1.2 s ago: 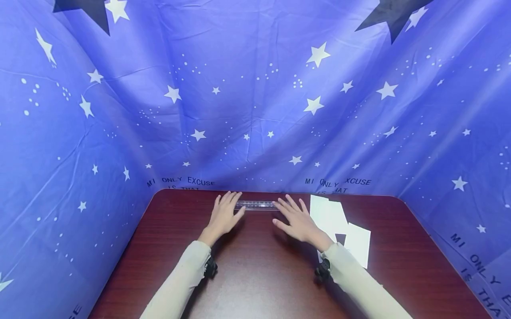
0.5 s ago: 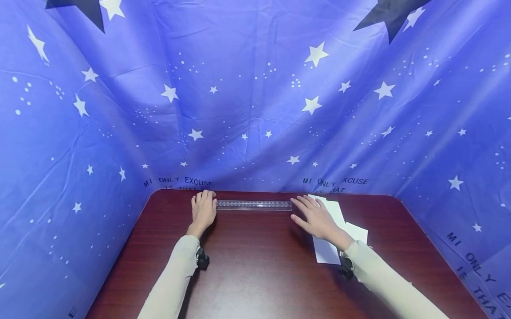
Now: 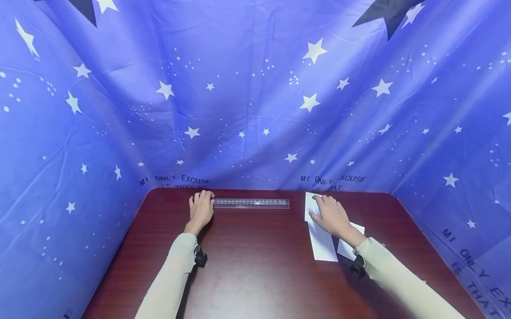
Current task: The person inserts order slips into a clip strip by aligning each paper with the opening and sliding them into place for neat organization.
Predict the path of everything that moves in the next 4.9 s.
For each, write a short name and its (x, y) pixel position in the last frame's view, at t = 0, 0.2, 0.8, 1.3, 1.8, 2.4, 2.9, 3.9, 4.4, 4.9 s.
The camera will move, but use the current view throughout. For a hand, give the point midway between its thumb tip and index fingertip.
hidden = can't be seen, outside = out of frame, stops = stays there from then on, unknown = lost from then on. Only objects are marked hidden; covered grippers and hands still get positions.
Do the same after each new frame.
right hand: (319, 205) (323, 211) (328, 231) (329, 230) (330, 234) (332, 231) (332, 230) (330, 231) stops

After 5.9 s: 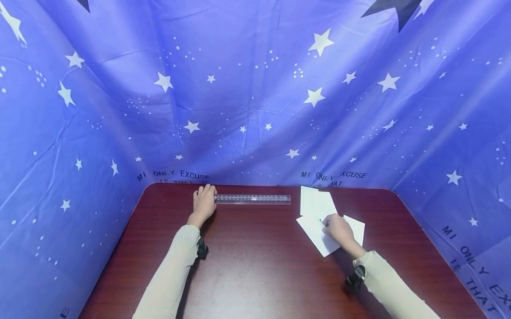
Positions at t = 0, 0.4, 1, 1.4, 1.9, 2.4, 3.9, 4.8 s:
white paper order slip: (319, 234) (317, 230) (311, 224) (315, 223) (283, 223) (245, 228) (219, 217) (219, 217)
right hand: (332, 230) (332, 229) (325, 227) (329, 226) (295, 225) (258, 224) (231, 216) (230, 214)

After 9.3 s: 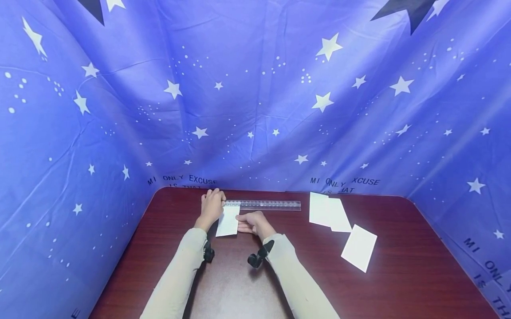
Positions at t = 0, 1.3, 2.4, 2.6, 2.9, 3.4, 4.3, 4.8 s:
white paper order slip: (228, 221) (231, 220) (232, 220) (234, 220) (235, 221) (236, 220) (239, 220) (240, 221)
right hand: (242, 219) (246, 221) (247, 220) (249, 220) (248, 219) (249, 220) (253, 220) (254, 220)

